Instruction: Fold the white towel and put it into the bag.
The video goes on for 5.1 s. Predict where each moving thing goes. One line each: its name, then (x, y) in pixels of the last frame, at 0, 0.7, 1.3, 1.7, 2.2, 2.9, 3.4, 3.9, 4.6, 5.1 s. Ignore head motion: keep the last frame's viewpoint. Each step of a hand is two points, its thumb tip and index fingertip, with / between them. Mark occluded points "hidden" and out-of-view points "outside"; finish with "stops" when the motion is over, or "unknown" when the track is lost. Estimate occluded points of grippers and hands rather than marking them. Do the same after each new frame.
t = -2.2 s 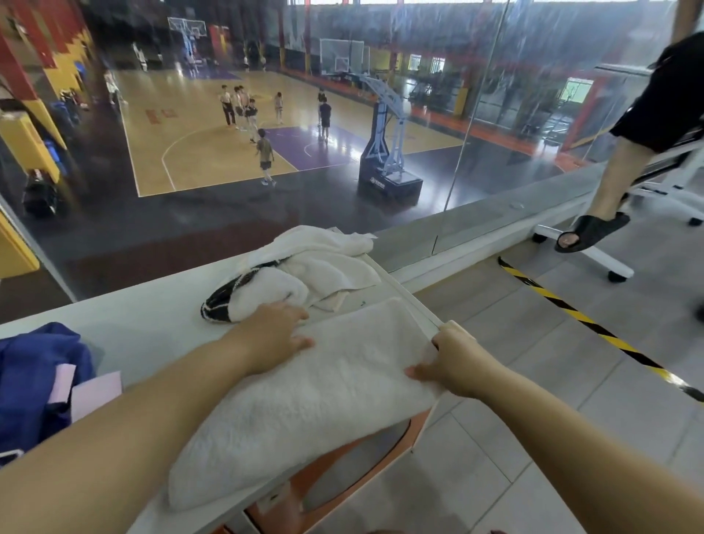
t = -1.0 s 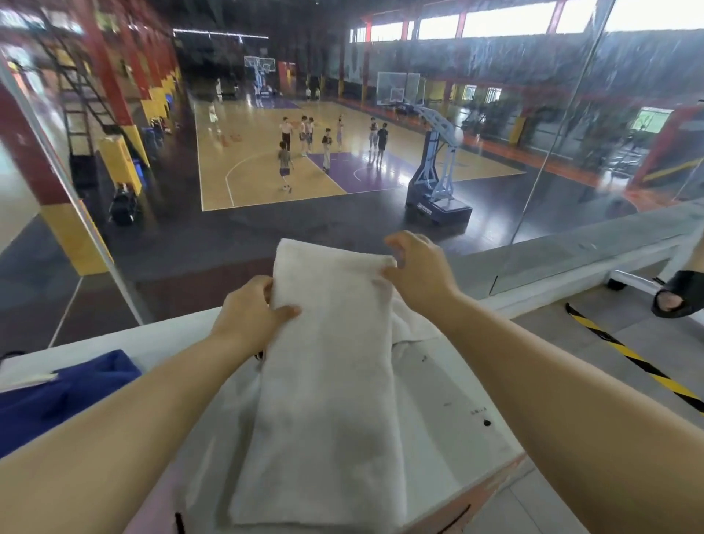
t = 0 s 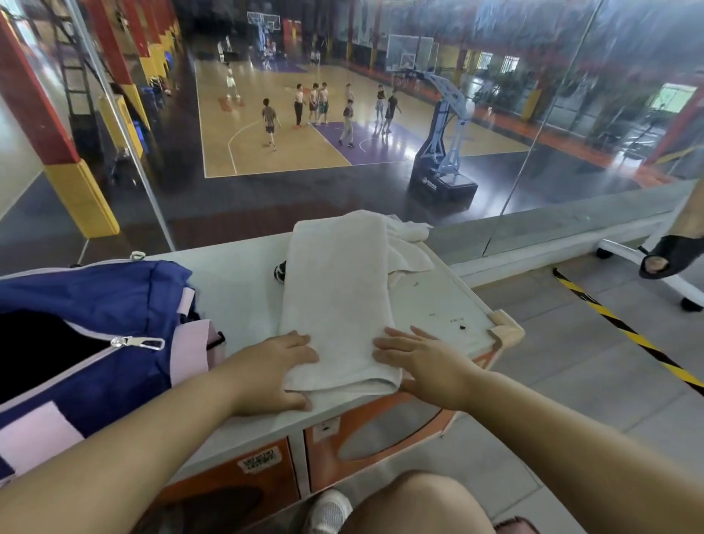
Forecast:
white towel with beige woven band: (339, 303) (347, 329) (347, 288) (342, 290) (341, 291) (345, 346) (345, 332) (347, 346) (332, 382) (263, 332)
left hand: (321, 401)/(329, 347) (300, 340)/(311, 319) (305, 252)/(307, 253) (308, 265)/(285, 259) (308, 281)/(289, 273) (300, 330)/(295, 316) (300, 322)/(301, 310) (314, 341)/(328, 311) (321, 386)/(339, 349) (121, 346)/(138, 328)
right hand: (387, 381)/(367, 348) (408, 316)/(389, 316) (381, 273)/(388, 274) (374, 273)/(395, 286) (373, 274)/(379, 260) (395, 335)/(381, 295) (401, 322)/(384, 310) (405, 338)/(389, 342) (371, 427)/(355, 357) (296, 305)/(310, 287)

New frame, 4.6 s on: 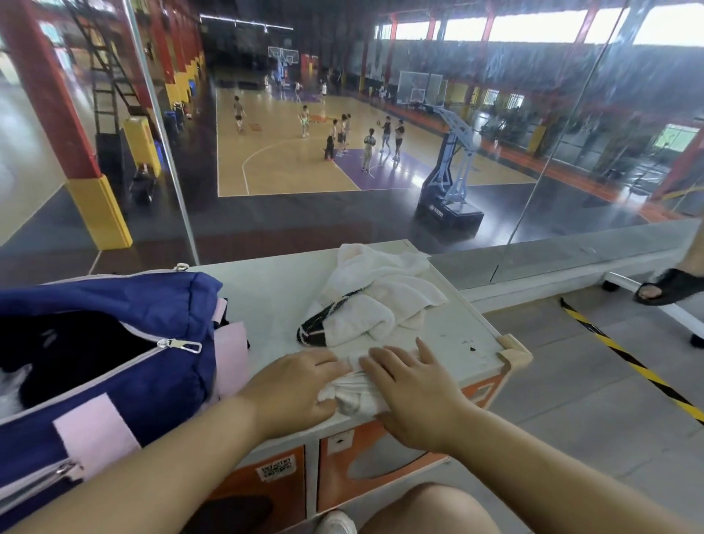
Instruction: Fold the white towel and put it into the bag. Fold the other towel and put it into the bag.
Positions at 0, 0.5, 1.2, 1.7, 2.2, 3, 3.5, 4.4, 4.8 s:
white towel with beige woven band: (354, 391) (303, 338) outside outside outside outside stops
white towel with black stripe: (372, 295) (372, 295) (372, 295) (372, 295) (372, 295) (372, 295) (376, 295) (364, 301) (364, 328)
navy duffel bag with pink straps: (88, 369) (88, 369) (92, 407) (93, 404) (97, 402) outside (144, 336) stops
left hand: (342, 395)/(358, 362) (179, 345)/(190, 330) outside outside outside (89, 353)/(108, 344) (331, 317)/(331, 310) (314, 263)/(297, 267) (334, 299)/(321, 295)
right hand: (387, 439)/(372, 371) (328, 317)/(339, 301) outside outside outside (228, 359)/(232, 331) (395, 321)/(403, 299) (441, 293)/(442, 295) (407, 310)/(416, 331)

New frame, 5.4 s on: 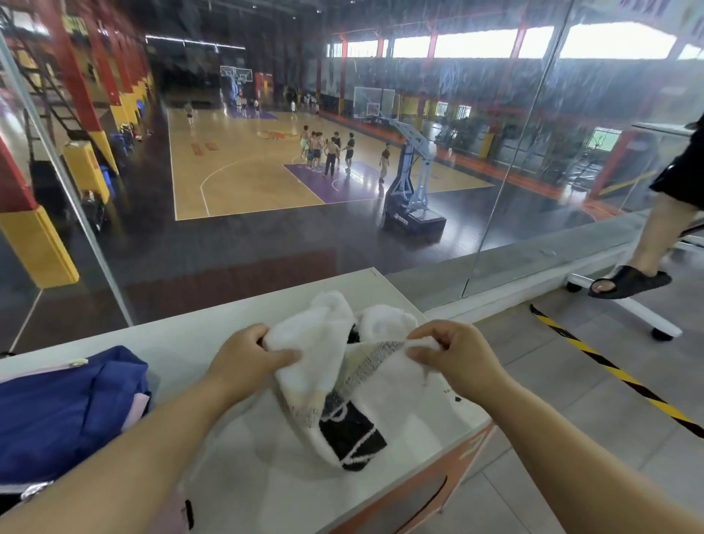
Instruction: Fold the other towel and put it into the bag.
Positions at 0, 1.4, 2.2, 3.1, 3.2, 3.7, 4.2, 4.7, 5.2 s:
white towel with black stripe: (347, 380) (349, 292) (335, 313) (332, 251) (333, 252) (340, 296) (333, 292) (341, 298) (347, 403)
left hand: (305, 353)/(278, 355) (171, 195)/(161, 190) (88, 129)/(55, 105) outside outside outside (121, 94)/(118, 98) (162, 371)/(164, 373) (196, 412)/(196, 416)
right hand: (406, 350)/(409, 345) (523, 171)/(517, 158) (547, 109)/(536, 91) (605, 74)/(623, 30) (615, 67)/(625, 28) outside (518, 124)/(518, 127) (510, 327)/(510, 325) (496, 385)/(500, 400)

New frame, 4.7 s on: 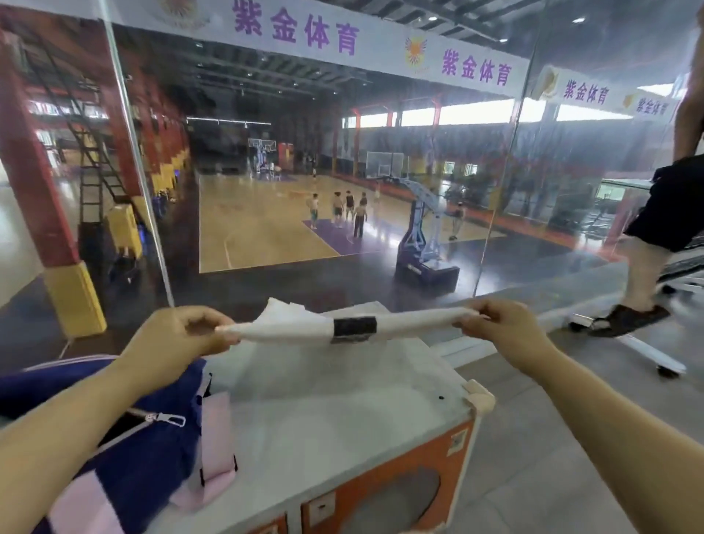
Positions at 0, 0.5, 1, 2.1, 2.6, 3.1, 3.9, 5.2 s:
white towel with black stripe: (350, 326) (354, 420) (348, 401) (348, 390) (341, 396) (348, 389) (365, 389) (360, 396)
left hand: (238, 335)/(241, 335) (249, 375)/(248, 379) (269, 346)/(265, 354) (320, 416)/(309, 390) (328, 439)/(323, 408) (288, 367)/(315, 399) (340, 367)/(326, 360) (339, 377)/(321, 387)
right hand: (460, 324)/(460, 322) (456, 368)/(459, 379) (416, 341)/(420, 347) (377, 377)/(366, 358) (377, 461)/(355, 424) (388, 370)/(374, 372) (396, 359)/(408, 369) (372, 376)/(402, 377)

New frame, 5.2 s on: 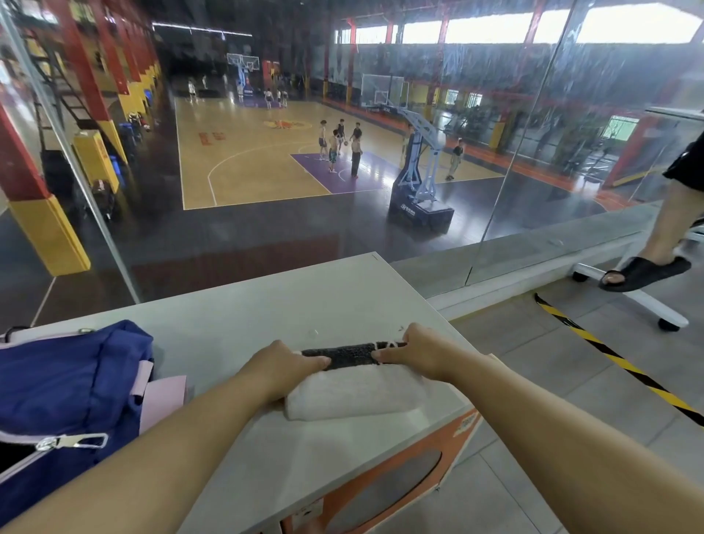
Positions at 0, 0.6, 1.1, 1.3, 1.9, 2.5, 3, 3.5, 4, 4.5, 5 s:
white towel with black stripe: (354, 380) (364, 410) (330, 385) (273, 339) (6, 427) outside outside outside outside outside outside
navy duffel bag with pink straps: (60, 413) (60, 413) (60, 413) (60, 413) outside outside outside outside outside (6, 456) outside
left hand: (328, 357)/(305, 369) (335, 433)/(301, 410) (214, 428)/(211, 394) (20, 469)/(9, 451) outside outside outside outside outside outside unknown
right hand: (370, 355)/(408, 357) (394, 431)/(410, 405) (329, 434)/(360, 384) (242, 402)/(295, 362) outside outside outside outside outside outside outside

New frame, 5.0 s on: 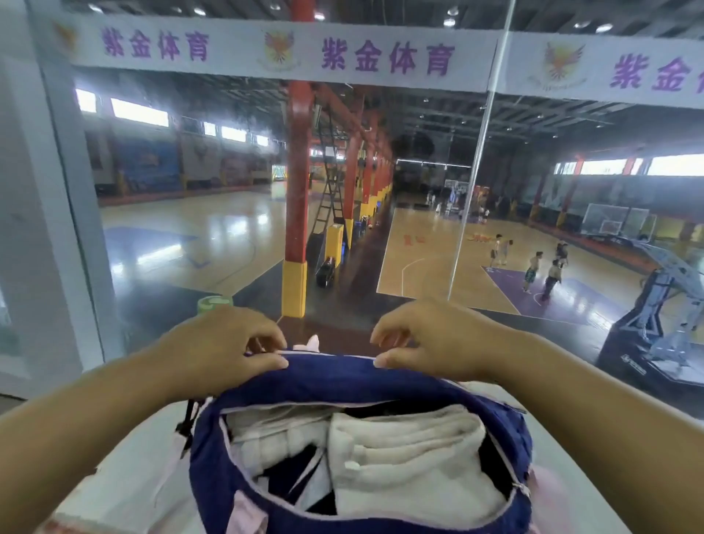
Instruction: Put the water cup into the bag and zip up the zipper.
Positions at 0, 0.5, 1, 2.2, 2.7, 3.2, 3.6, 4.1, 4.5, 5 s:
navy duffel bag with pink straps: (357, 451) (357, 451) (357, 451) (321, 382) (332, 381) (314, 377) (316, 381) (358, 408) (370, 447) (391, 440)
translucent water cup with green lid: (215, 305) (215, 305) (214, 319) (347, 317) (346, 297) (308, 336) (302, 343) (319, 344) (336, 344) (336, 344)
left hand: (293, 362)/(293, 356) (181, 325)/(170, 326) (180, 322)/(173, 322) (292, 357)/(294, 360) (282, 357)/(300, 329) (281, 363)/(304, 310) (282, 362)/(301, 320) (367, 377)/(368, 358) (399, 371)/(415, 370) (452, 356)/(434, 363)
right hand: (369, 358)/(366, 343) (254, 320)/(255, 305) (207, 324)/(209, 290) (344, 345)/(358, 298) (355, 323)/(376, 269) (313, 361)/(306, 336) (312, 359)/(304, 351) (417, 370)/(415, 363) (489, 459)/(484, 419) (515, 402)/(508, 410)

